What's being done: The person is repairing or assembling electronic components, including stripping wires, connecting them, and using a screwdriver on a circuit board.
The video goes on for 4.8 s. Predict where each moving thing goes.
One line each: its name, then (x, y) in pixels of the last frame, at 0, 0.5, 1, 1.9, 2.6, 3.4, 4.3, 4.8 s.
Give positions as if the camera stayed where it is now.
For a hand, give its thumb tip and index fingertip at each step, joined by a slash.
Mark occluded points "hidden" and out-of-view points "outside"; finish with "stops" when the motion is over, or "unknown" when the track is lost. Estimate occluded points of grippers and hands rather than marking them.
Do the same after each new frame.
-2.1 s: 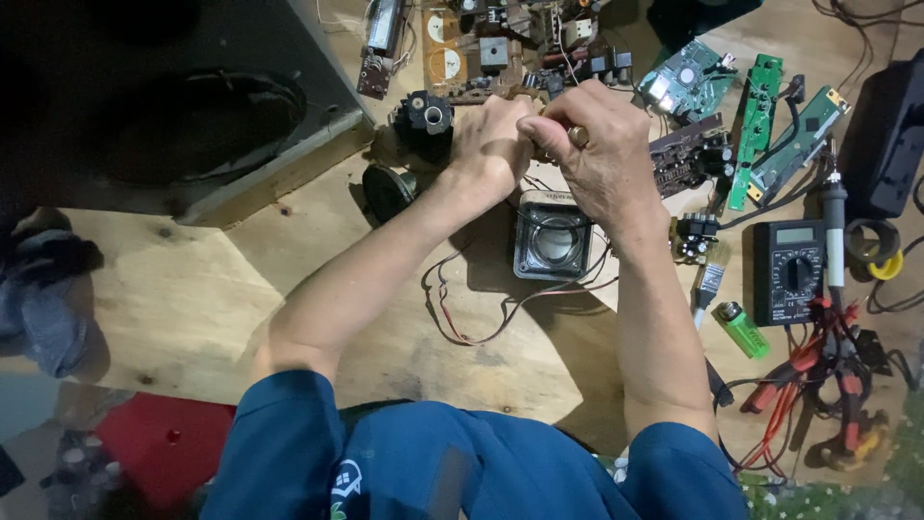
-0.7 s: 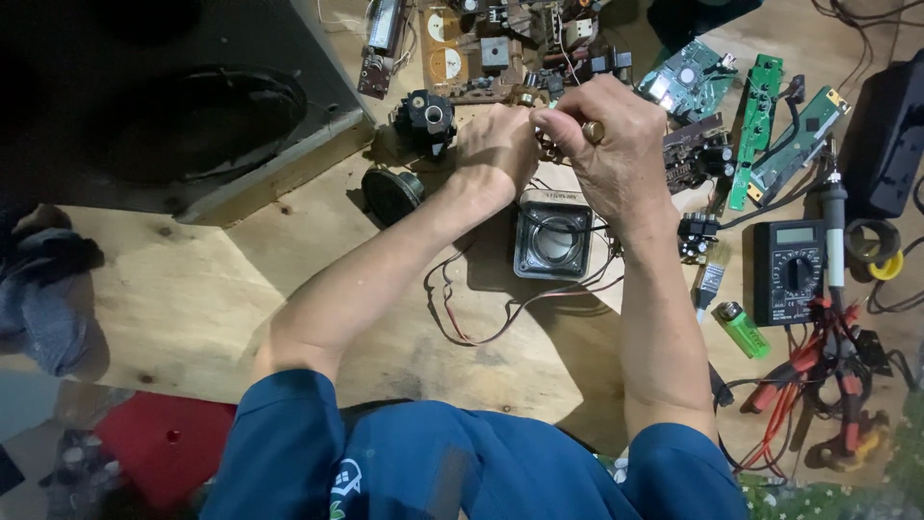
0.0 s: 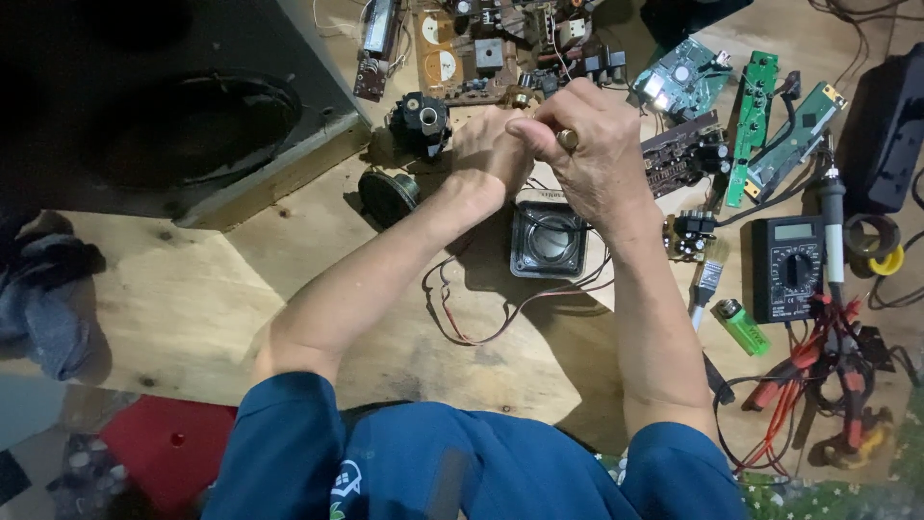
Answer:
small screwdriver with brass handle: (566, 139) (566, 137) (569, 127) (584, 129) (585, 126) (625, 113) (630, 106) (656, 115)
small tan circuit board with capacitors: hidden hidden hidden (538, 136) (538, 138) (547, 139) (557, 135) (554, 133)
left hand: (531, 129)/(519, 154) (522, 133)/(511, 148) (531, 126)/(518, 154) (510, 94)/(511, 138) (500, 130)/(516, 124) (480, 159)/(526, 120) (493, 146)/(531, 139) (519, 129)/(528, 122)
right hand: (513, 126)/(536, 133) (514, 122)/(545, 136) (520, 105)/(555, 134) (534, 101)/(556, 126) (534, 98)/(557, 128) (571, 81)/(599, 126) (583, 72)/(608, 118) (600, 76)/(631, 128)

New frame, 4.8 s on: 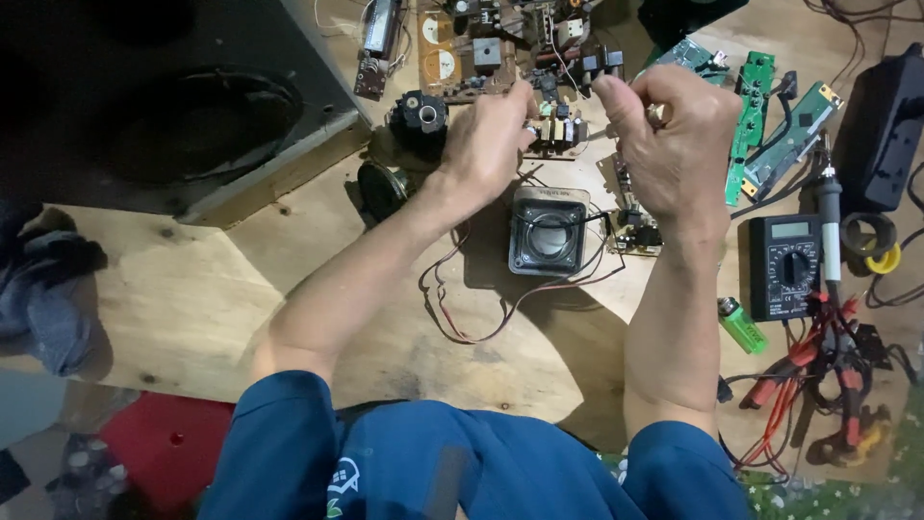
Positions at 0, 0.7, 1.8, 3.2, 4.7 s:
small screwdriver with brass handle: (653, 113) (607, 125) (556, 138) (566, 131) (567, 133)
small tan circuit board with capacitors: (553, 131) (540, 133) (523, 139) (528, 143) (532, 145)
left hand: (518, 128)/(527, 121) (494, 130)/(502, 149) (518, 105)/(505, 138) (507, 107)/(509, 138) (511, 117)/(514, 147)
right hand: (597, 74)/(628, 126) (552, 97)/(583, 132) (512, 118)/(526, 128) (516, 108)/(536, 135) (519, 112)/(545, 139)

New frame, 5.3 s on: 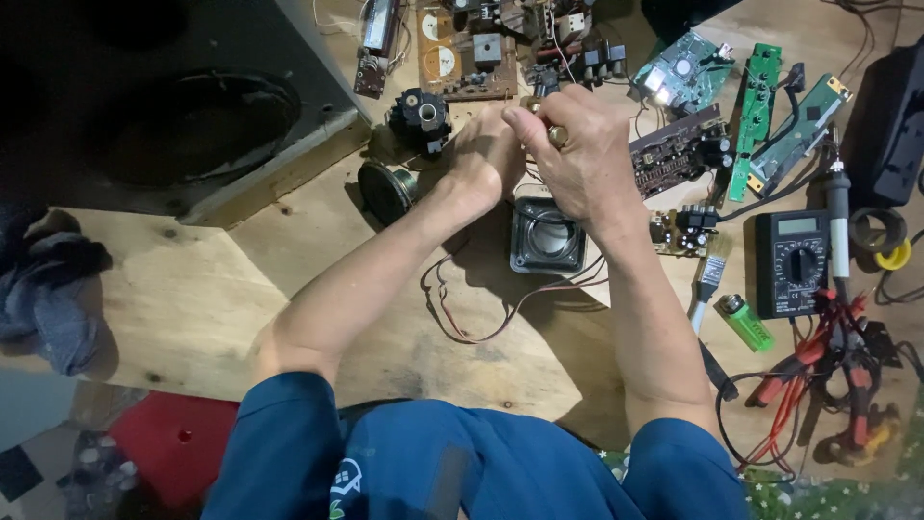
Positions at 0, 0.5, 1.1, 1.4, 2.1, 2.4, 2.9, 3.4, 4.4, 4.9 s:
small screwdriver with brass handle: (554, 134) (566, 122) (588, 114) (581, 115) (588, 114) (595, 114) (588, 113) (595, 111) (591, 109) (616, 104)
small tan circuit board with capacitors: (533, 141) (533, 140) (544, 141) (542, 144) (546, 143) (550, 141) (545, 136) (548, 133) (548, 132) (559, 132)
left hand: (523, 131)/(524, 150) (518, 128)/(522, 144) (521, 114)/(524, 132) (520, 122)/(526, 141) (520, 106)/(527, 135) (522, 118)/(530, 133) (513, 111)/(526, 139) (512, 123)/(516, 137) stops
right hand: (509, 113)/(540, 140) (522, 95)/(550, 139) (544, 85)/(552, 121) (534, 87)/(559, 132) (541, 87)/(547, 115) (548, 86)/(557, 120) (542, 86)/(557, 122) (548, 86)/(563, 122) (545, 84)/(565, 125) (567, 78)/(579, 118)

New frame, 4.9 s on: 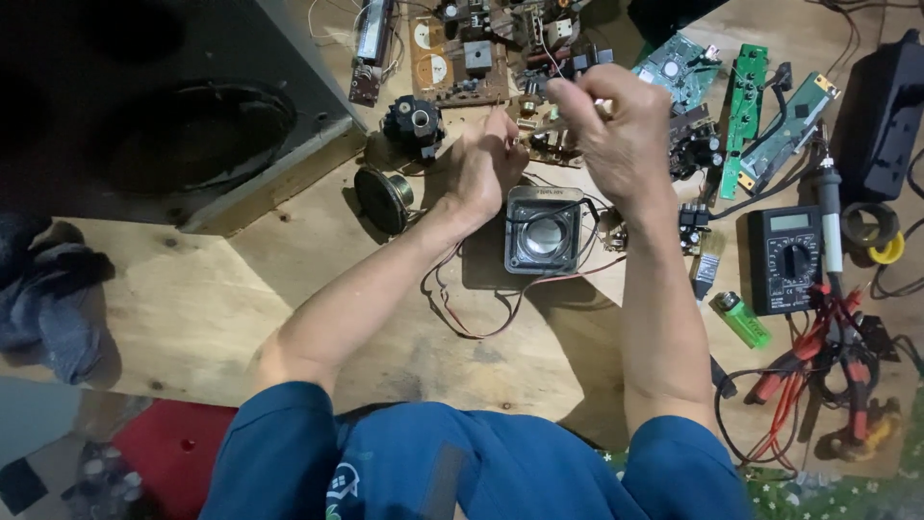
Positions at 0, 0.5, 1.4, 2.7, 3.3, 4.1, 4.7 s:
small screwdriver with brass handle: (601, 107) (594, 112) (601, 106) (588, 121) (576, 119) (608, 112) (603, 112)
left hand: (505, 124)/(515, 142) (503, 124)/(514, 139) (517, 122)/(520, 138) (503, 145)/(512, 145) (504, 124)/(508, 138) stops
right hand: (552, 82)/(565, 121) (547, 86)/(578, 130) (554, 78)/(581, 123) (542, 95)/(552, 123) (529, 96)/(546, 125) (556, 86)/(575, 118) (557, 81)/(571, 115)

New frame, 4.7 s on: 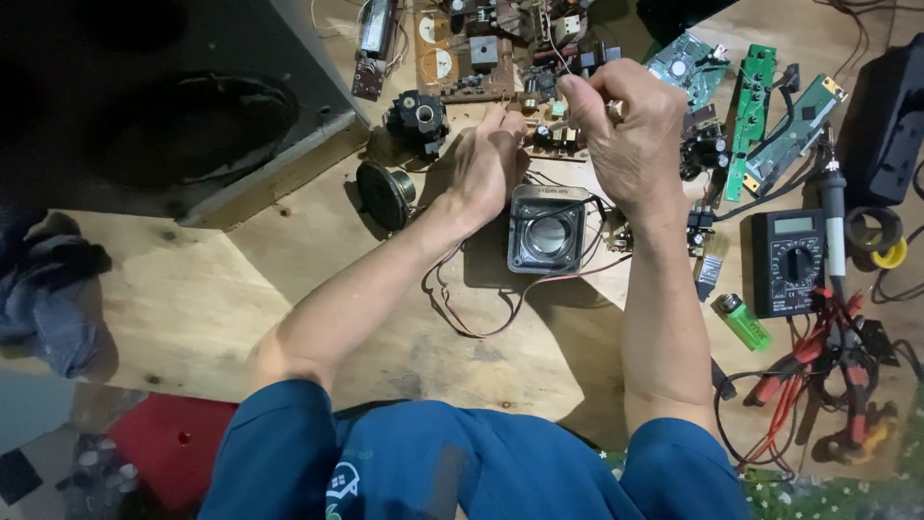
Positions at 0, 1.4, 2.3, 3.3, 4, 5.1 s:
small screwdriver with brass handle: (612, 110) (609, 112) (585, 115) (589, 115) (595, 118) (612, 113)
right hand: (566, 77)/(580, 112) (564, 78)/(576, 112) (538, 91)/(554, 118) (542, 93)/(557, 117) (542, 97)/(557, 117) (564, 86)/(583, 129)

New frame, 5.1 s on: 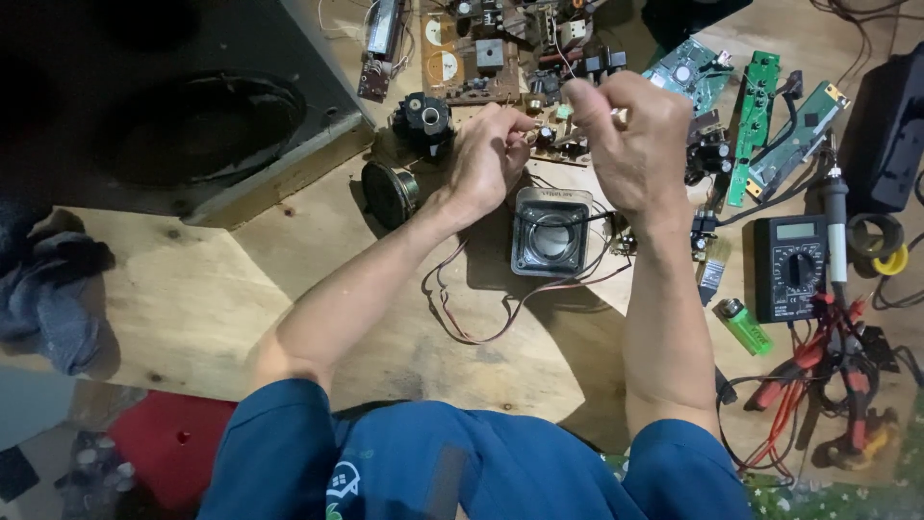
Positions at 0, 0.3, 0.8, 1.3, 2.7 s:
small screwdriver with brass handle: (618, 117) (639, 129) (593, 122) (595, 120) (587, 125)
left hand: (517, 126)/(531, 135) (516, 125)/(538, 113) (539, 122)/(547, 107) (540, 127)/(544, 114) (541, 116)/(540, 110)
right hand: (570, 90)/(588, 132) (596, 84)/(585, 105) (548, 122)/(551, 121) (548, 121)/(552, 123) (541, 118)/(543, 126)

